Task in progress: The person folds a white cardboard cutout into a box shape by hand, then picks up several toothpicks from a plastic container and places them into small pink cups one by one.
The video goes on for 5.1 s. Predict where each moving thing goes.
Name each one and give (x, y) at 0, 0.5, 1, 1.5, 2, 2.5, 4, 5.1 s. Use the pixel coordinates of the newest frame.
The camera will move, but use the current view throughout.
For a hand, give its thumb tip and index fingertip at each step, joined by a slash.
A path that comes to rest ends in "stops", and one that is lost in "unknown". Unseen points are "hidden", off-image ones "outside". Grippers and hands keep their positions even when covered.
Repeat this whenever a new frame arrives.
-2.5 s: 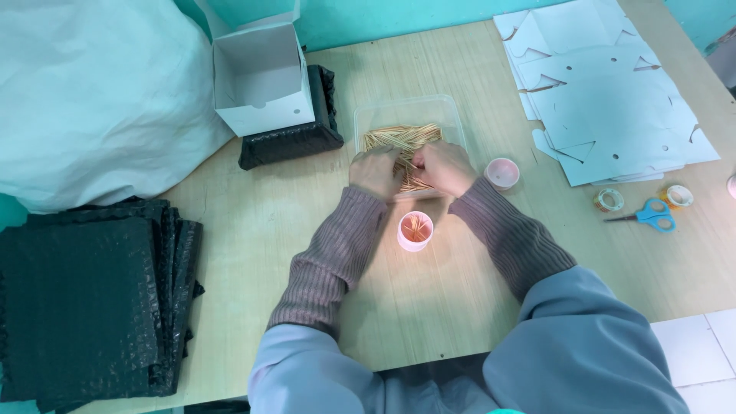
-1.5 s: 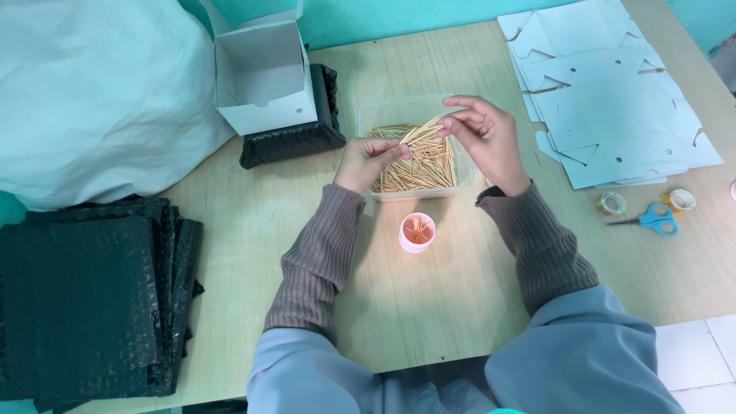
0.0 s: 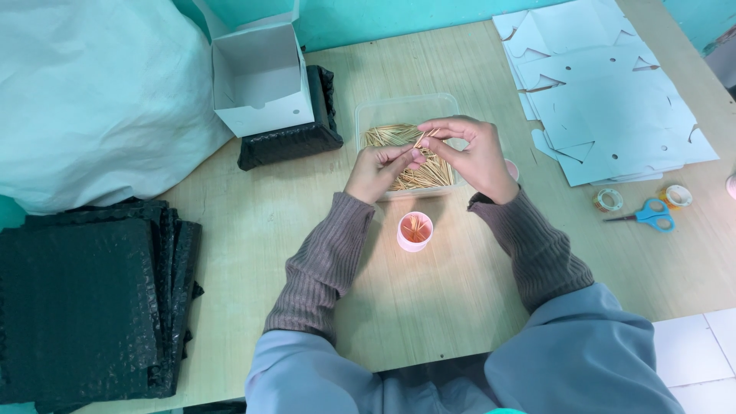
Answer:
small bunch of toothpicks: (422, 140) (426, 217) hidden hidden hidden hidden hidden hidden
small bunch of toothpicks: hidden hidden hidden hidden (413, 120) (419, 133) (423, 186) hidden
left hand: (420, 156)/(426, 147) (433, 225)/(439, 219) (415, 204)/(418, 189) (397, 166)/(399, 159) (402, 135)/(397, 110) (391, 142)/(385, 115) (434, 186)/(433, 176) (402, 166)/(399, 146)
right hand: (423, 143)/(418, 128) (429, 217)/(420, 203) (423, 182)/(417, 167) (417, 170)/(418, 166) (417, 135)/(413, 136) (420, 142)/(415, 140) (440, 179)/(415, 160) (417, 165)/(414, 155)

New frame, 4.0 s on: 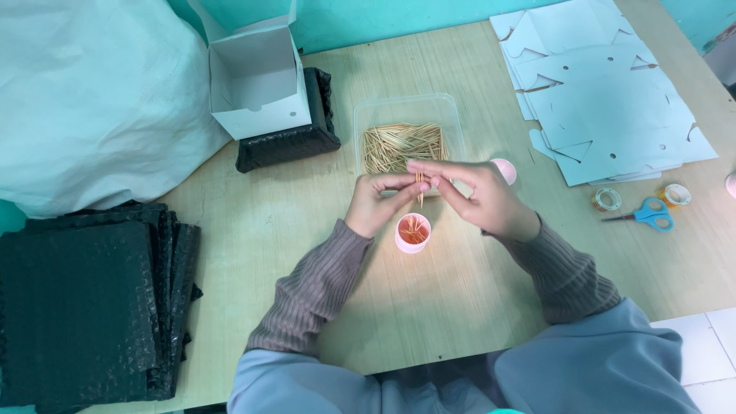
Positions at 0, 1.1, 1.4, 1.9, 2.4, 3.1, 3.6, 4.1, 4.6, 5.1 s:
small bunch of toothpicks: hidden hidden (403, 144) (404, 134) (404, 136) (395, 130) (406, 135) (423, 210) hidden hidden
left hand: (431, 187)/(429, 176) (400, 167)/(397, 147) (405, 158)/(387, 120) (409, 132)/(416, 129) (409, 135)/(411, 135) (402, 130)/(403, 129) (413, 139)/(412, 131) (431, 209)/(433, 201) (426, 235)/(420, 210) (406, 168)/(408, 158)
right hand: (436, 180)/(411, 161) (415, 166)/(412, 156) (414, 154)/(406, 130) (409, 150)/(404, 112) (418, 152)/(405, 119) (415, 163)/(406, 133) (418, 158)/(409, 136) (426, 203)/(413, 192) (417, 225)/(406, 208) (417, 176)/(419, 170)

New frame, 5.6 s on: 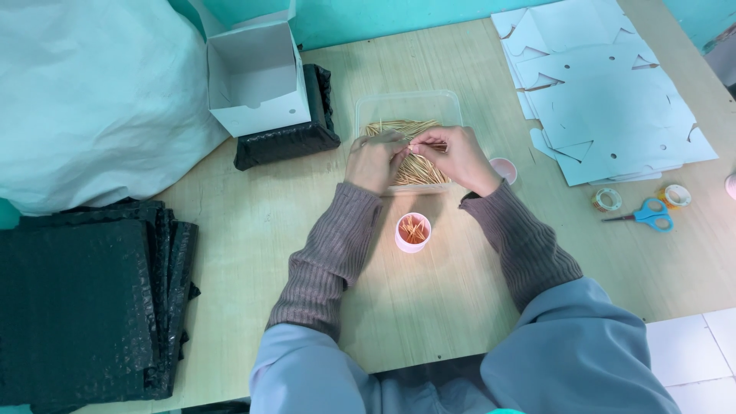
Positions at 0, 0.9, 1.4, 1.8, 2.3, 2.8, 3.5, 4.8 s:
small bunch of toothpicks: (409, 147) (421, 128) (419, 131) (419, 133) (428, 140) (420, 206) hidden hidden
left hand: (404, 155)/(411, 150) (412, 149)/(417, 136) (412, 150)/(418, 137) (415, 149)/(421, 135) (423, 155)/(430, 143) (427, 214)/(432, 214) (405, 158)/(409, 150) (412, 153)/(419, 141)
right hand: (417, 148)/(410, 141) (422, 136)/(425, 98) (421, 140)/(421, 108) (422, 133)/(422, 109) (426, 139)/(423, 114) (418, 210)/(409, 189) (415, 173)/(417, 163) (430, 140)/(422, 136)

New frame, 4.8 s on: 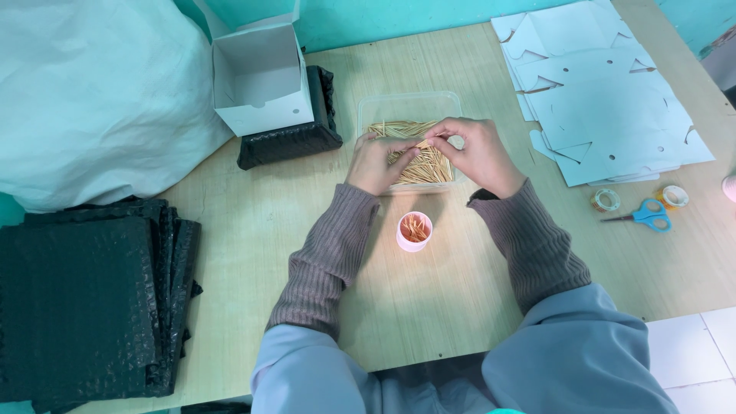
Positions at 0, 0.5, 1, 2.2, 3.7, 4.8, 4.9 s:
left hand: (415, 154)/(422, 142) (414, 152)/(419, 144) (420, 156)/(428, 147) (429, 160)/(444, 155) (403, 161)/(406, 161) (416, 135)/(417, 122) (418, 137)/(418, 125)
right hand: (433, 140)/(425, 136) (435, 139)/(428, 136) (432, 134)/(430, 106) (433, 141)/(430, 113) (413, 162)/(410, 161) (447, 110)/(456, 82) (439, 117)/(445, 92)

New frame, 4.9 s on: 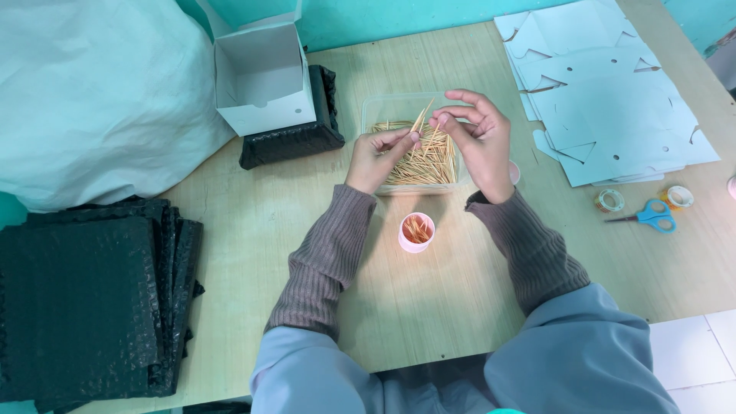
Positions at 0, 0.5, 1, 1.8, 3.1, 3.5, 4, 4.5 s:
small bunch of toothpicks: (420, 121) (431, 124) (427, 214) hidden hidden hidden hidden hidden
left hand: (420, 137)/(420, 126) (430, 147)/(436, 139) (427, 220)/(434, 210) (406, 188)/(411, 168) (409, 165)/(395, 124) (420, 143)/(429, 135) (419, 134)/(429, 126) (419, 139)/(427, 150)
right hand: (441, 118)/(448, 93) (438, 119)/(443, 101) (419, 210)/(417, 191) (422, 175)/(414, 168) (420, 151)/(414, 142) (421, 137)/(419, 113) (423, 123)/(419, 117) (432, 116)/(426, 100)

